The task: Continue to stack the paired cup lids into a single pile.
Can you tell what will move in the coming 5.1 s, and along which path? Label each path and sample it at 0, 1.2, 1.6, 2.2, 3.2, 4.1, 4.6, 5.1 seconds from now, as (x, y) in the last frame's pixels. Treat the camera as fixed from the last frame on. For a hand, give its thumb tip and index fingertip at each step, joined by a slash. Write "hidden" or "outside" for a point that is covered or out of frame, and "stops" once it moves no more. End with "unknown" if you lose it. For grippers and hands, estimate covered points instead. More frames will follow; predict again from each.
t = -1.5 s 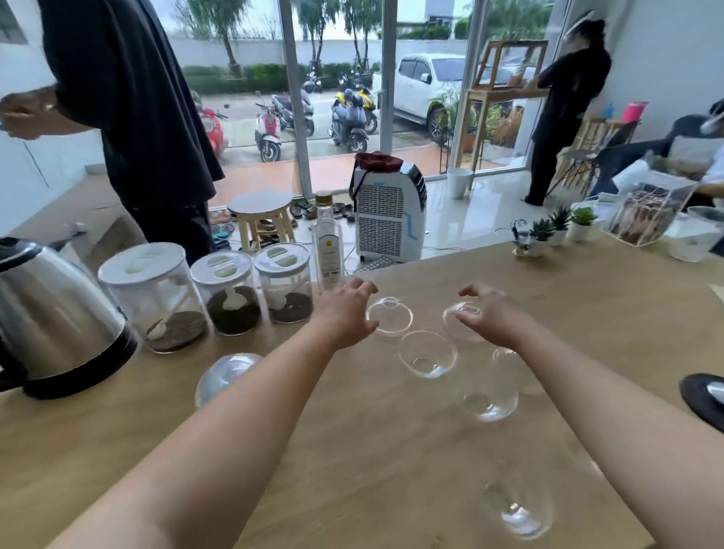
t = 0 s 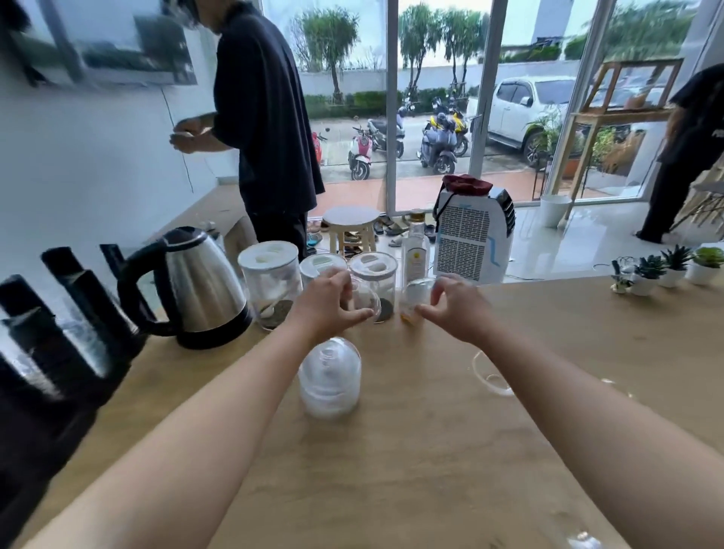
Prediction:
clear dome cup lid: (359, 300) (324, 353) hidden hidden hidden hidden hidden hidden
clear dome cup lid: (420, 301) (352, 322) (314, 345) (317, 354) hidden hidden hidden hidden
clear dome cup lid: (494, 372) (494, 372) (494, 372) (494, 372) (510, 371) (491, 316) (327, 305) (316, 345)
clear dome cup lid: (594, 403) (594, 403) (594, 403) (594, 403) (616, 402) (564, 343) (400, 313) (362, 326)
left hand: (372, 312)/(347, 299) (339, 373)/(312, 319) (311, 376)/(297, 323) (306, 373)/(301, 339) (494, 379)/(501, 358) (469, 322)/(473, 323) (302, 319)/(300, 304) (295, 361)/(295, 353)
right hand: (415, 306)/(434, 305) (347, 329)/(364, 326) (308, 353)/(324, 342) (307, 372)/(317, 321) (610, 373)/(611, 366) (556, 346)/(572, 348) (396, 318)/(411, 316) (365, 329)/(380, 326)

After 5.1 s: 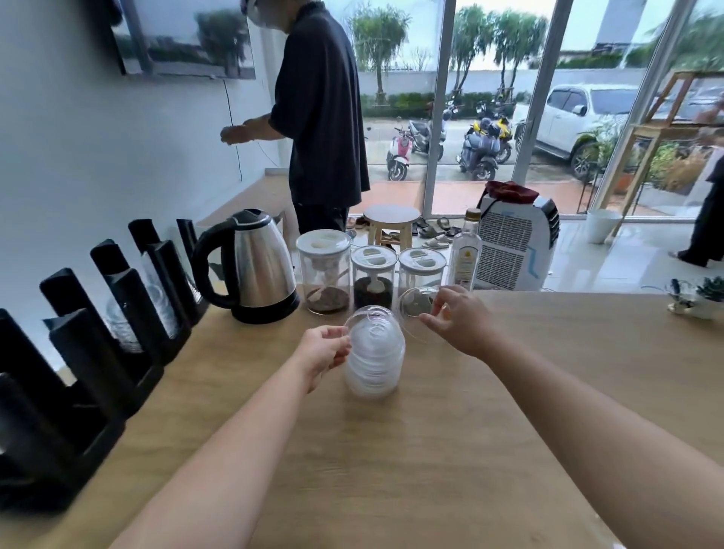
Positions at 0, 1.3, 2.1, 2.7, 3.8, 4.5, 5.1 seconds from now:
clear dome cup lid: (420, 314) (375, 330) (370, 329) (371, 329) hidden hidden hidden
clear dome cup lid: (613, 426) (613, 426) (613, 426) (613, 426) (610, 427) (556, 303) (354, 272)
clear dome cup lid: hidden hidden hidden hidden outside (640, 353) (423, 314)
left hand: (349, 341)/(350, 334) (376, 358)/(360, 311) (370, 355)/(359, 306) (364, 351)/(353, 303) (584, 432)/(594, 434) (520, 295)/(534, 288) (330, 287)/(331, 274)
right hand: (420, 317)/(435, 316) (374, 344)/(382, 305) (375, 350)/(392, 317) (385, 342)/(401, 311) (714, 539)/(723, 527) (682, 335)/(661, 333) (449, 308)/(441, 302)

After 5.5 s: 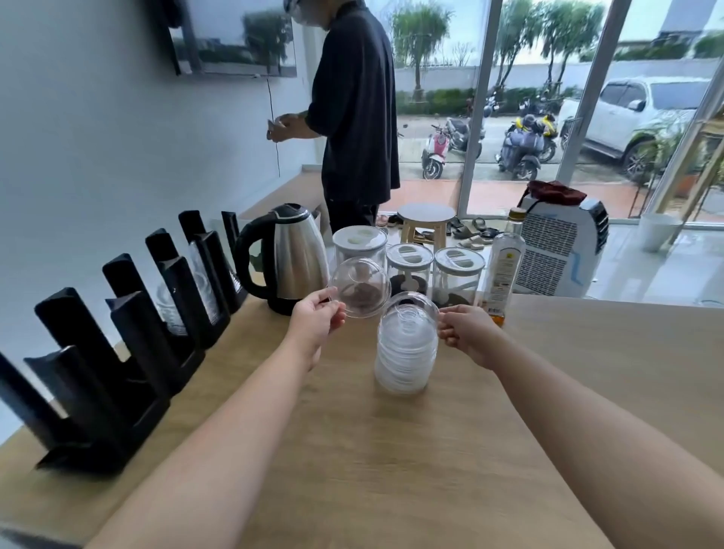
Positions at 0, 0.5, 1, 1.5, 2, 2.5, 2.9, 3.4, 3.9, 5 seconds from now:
clear dome cup lid: (361, 288) (374, 298) (403, 312) (409, 321) (410, 320) hidden hidden hidden hidden hidden
clear dome cup lid: outside outside outside outside outside outside outside (699, 509) (562, 298) (409, 323)
left hand: (335, 305)/(337, 293) (352, 313)/(353, 302) (378, 322)/(378, 304) (386, 328)/(388, 311) (386, 323)/(382, 307) (535, 361)/(546, 353) (622, 518)/(654, 511) (635, 477)/(640, 476) (519, 319)/(525, 311) (399, 335)/(385, 314)
right hand: (439, 319)/(435, 316) (441, 327)/(439, 324) (434, 311)/(432, 313) (435, 329)/(434, 325) (441, 323)/(440, 324) (597, 358)/(595, 359) outside outside/(711, 499) (596, 314)/(588, 307) (435, 329)/(434, 330)

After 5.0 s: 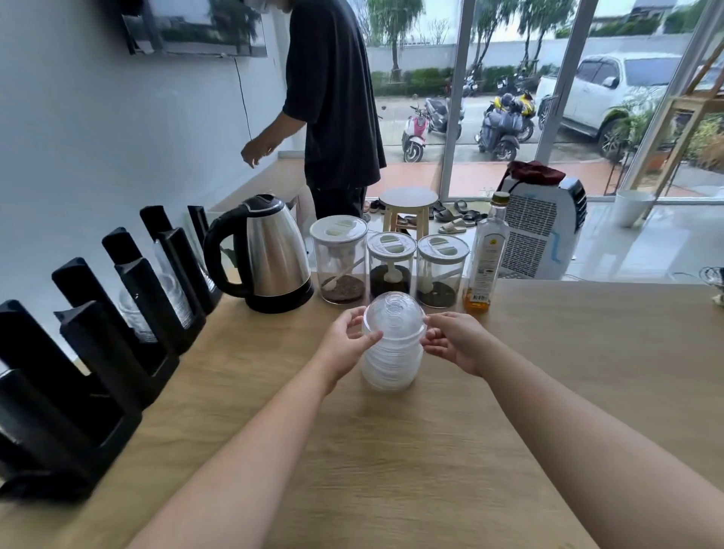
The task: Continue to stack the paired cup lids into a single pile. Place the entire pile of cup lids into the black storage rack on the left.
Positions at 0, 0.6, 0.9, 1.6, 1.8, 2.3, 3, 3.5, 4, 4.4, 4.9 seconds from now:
stack of clear dome lids: (391, 348) (391, 348) (391, 348) (393, 337) (392, 337) (388, 340) (390, 336) (350, 342) (301, 346) (232, 308) (50, 190)
left hand: (383, 331)/(368, 309) (381, 328)/(365, 306) (351, 309)/(348, 324) (365, 302)/(382, 337) (365, 302)/(378, 336) (358, 302)/(384, 335) (357, 305)/(390, 320) (317, 309)/(355, 331) (255, 312)/(302, 333) (175, 270)/(242, 303) outside/(95, 201)
right hand: (421, 323)/(420, 323) (421, 319)/(421, 322) (433, 312)/(427, 332) (418, 299)/(396, 333) (418, 299)/(402, 339) (416, 302)/(393, 336) (420, 298)/(392, 337) (389, 303)/(359, 339) (331, 297)/(309, 339) (262, 253)/(255, 301) (96, 143)/(104, 199)

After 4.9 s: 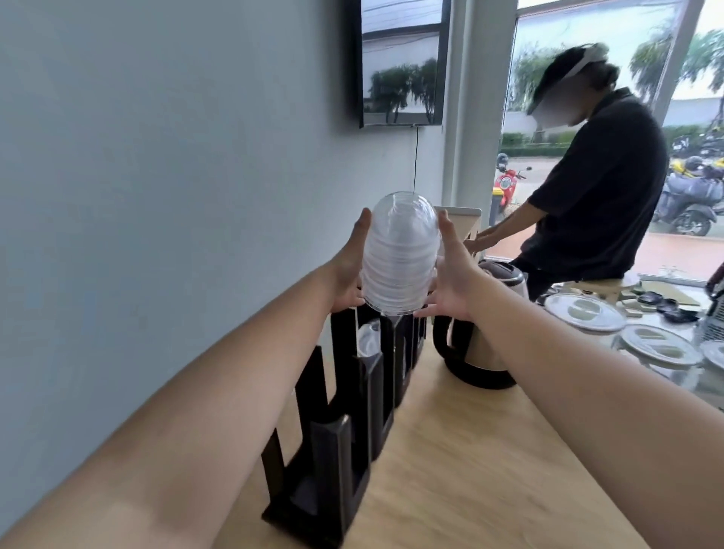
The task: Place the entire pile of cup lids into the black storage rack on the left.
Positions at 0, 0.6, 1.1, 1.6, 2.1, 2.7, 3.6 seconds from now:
stack of clear dome lids: (399, 254) (372, 263) (373, 269) (378, 289) (377, 297) stops
left hand: (367, 214)/(401, 261) (338, 228)/(367, 274) (342, 238)/(376, 281) (356, 259)/(377, 314) (360, 270)/(371, 305) (353, 282)/(361, 310) (353, 278)/(357, 294)
right hand: (439, 215)/(404, 259) (399, 225)/(384, 265) (401, 233)/(385, 279) (400, 257)/(387, 299) (391, 254)/(396, 280) (400, 287)/(402, 313) (397, 283)/(401, 302)

